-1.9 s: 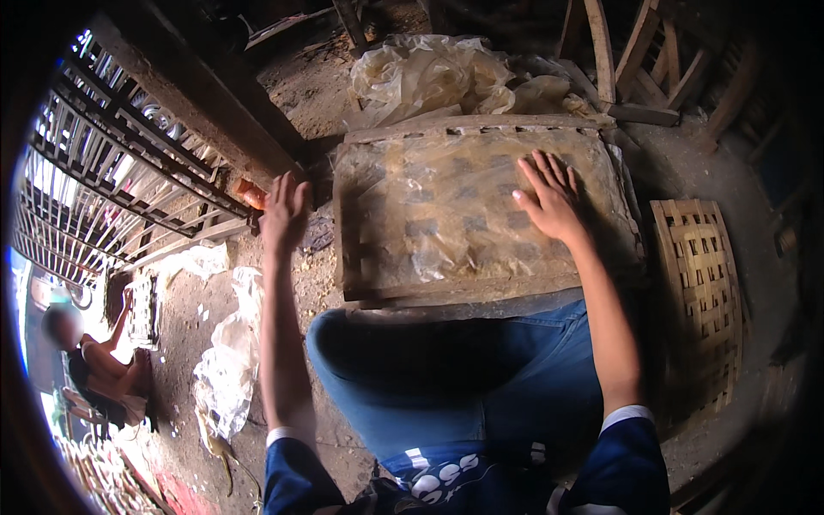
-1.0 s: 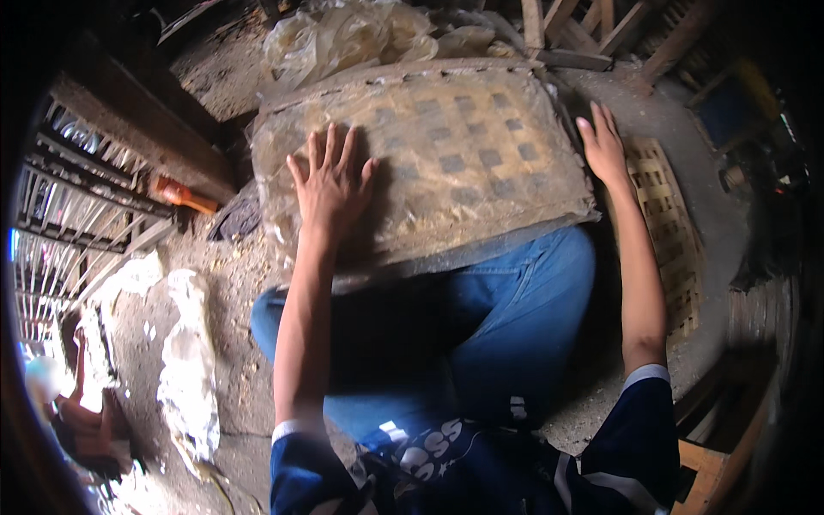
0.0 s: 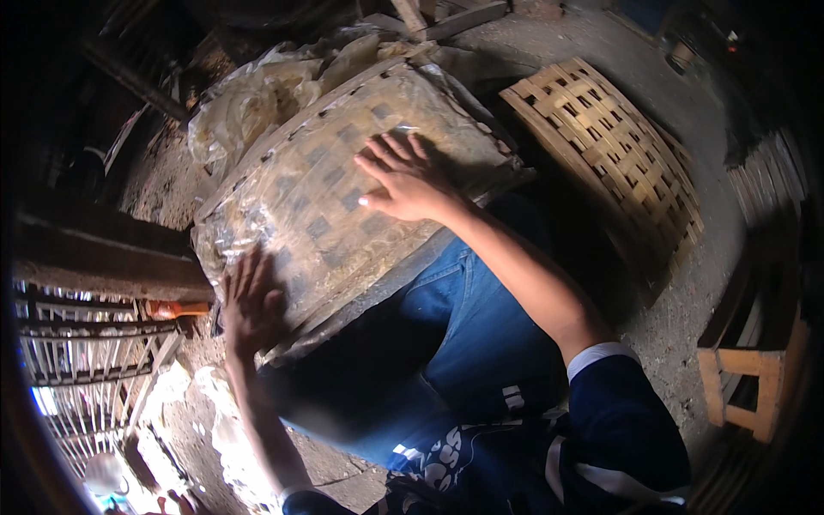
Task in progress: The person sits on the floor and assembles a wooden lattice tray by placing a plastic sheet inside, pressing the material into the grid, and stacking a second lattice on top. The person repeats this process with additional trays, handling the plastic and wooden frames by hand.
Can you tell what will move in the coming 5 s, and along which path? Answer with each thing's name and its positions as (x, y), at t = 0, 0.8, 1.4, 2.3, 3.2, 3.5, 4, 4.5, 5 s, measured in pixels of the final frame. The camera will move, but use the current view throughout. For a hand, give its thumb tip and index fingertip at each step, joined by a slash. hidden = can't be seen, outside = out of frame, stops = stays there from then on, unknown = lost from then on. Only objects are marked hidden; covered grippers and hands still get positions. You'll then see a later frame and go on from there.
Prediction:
woven wooden lattice tray: (612, 154) (612, 154) (623, 146) (692, 92) (245, 210) (256, 215) (276, 222) (269, 230) (290, 222)
left hand: (277, 289)/(266, 256) (241, 392)/(254, 367) (247, 400)/(258, 371) (259, 388)/(255, 369) (211, 272)/(228, 263) (206, 283)/(218, 273) (227, 281)/(242, 299) (243, 277)/(240, 291) (242, 279)/(244, 295)
right hand: (363, 199)/(360, 152) (586, 200)/(607, 175) (585, 181)/(598, 167) (735, 61)/(739, 46) (290, 45)/(280, 40) (284, 87)/(271, 77) (298, 121)/(291, 106) (348, 124)/(352, 108) (331, 148)/(348, 125)

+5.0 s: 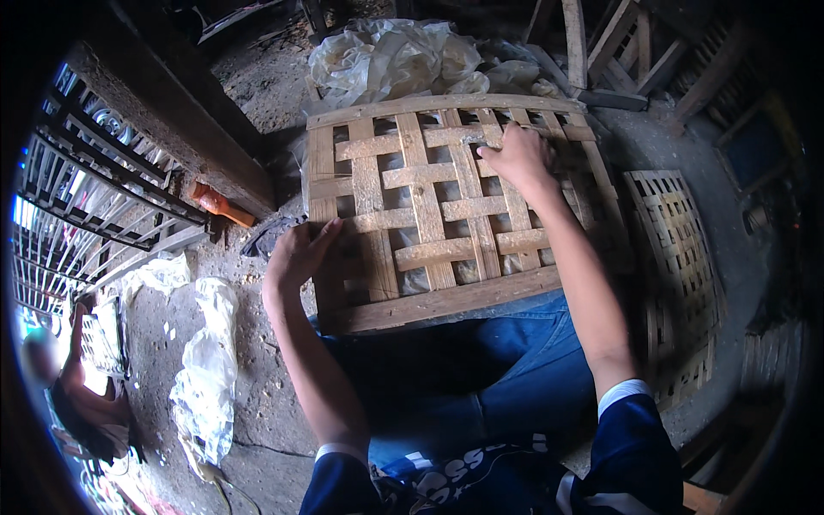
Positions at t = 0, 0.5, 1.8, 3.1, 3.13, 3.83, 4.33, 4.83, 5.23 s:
left hand: (339, 220)/(322, 235) (345, 220)/(326, 234) (348, 226)/(329, 238) (347, 227)/(327, 236) (348, 227)/(329, 236) (338, 228)/(318, 234) (338, 232)/(318, 237) (346, 222)/(334, 230) (351, 222)/(337, 229)
right hand: (485, 151)/(507, 140) (479, 146)/(465, 130) (487, 91)/(493, 96) (466, 115)/(464, 88) (494, 112)/(496, 88) (567, 124)/(581, 111) (448, 125)/(448, 95) (519, 131)/(515, 109) (491, 142)/(489, 130)

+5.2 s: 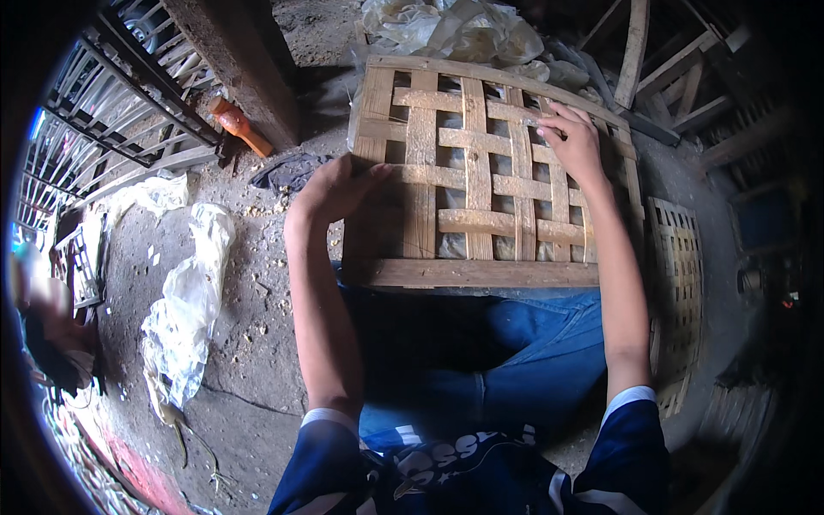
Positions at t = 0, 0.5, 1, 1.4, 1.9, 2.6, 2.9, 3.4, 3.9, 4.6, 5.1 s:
left hand: (391, 170)/(368, 174) (390, 168)/(360, 176) (392, 168)/(358, 175) (390, 169)/(362, 175) (392, 166)/(364, 173) (388, 164)/(361, 175) (385, 163)/(356, 166) (389, 166)/(356, 173) (390, 167)/(358, 172) (390, 166)/(354, 175) (397, 134)/(395, 93)
right hand: (542, 131)/(543, 119) (536, 124)/(537, 115) (533, 124)/(530, 115) (525, 121)/(526, 114) (566, 108)/(566, 105) (649, 344)/(663, 329) (653, 301)/(666, 287) (538, 128)/(532, 113) (537, 119)/(537, 113) (546, 115)/(547, 111) (645, 333)/(652, 322)

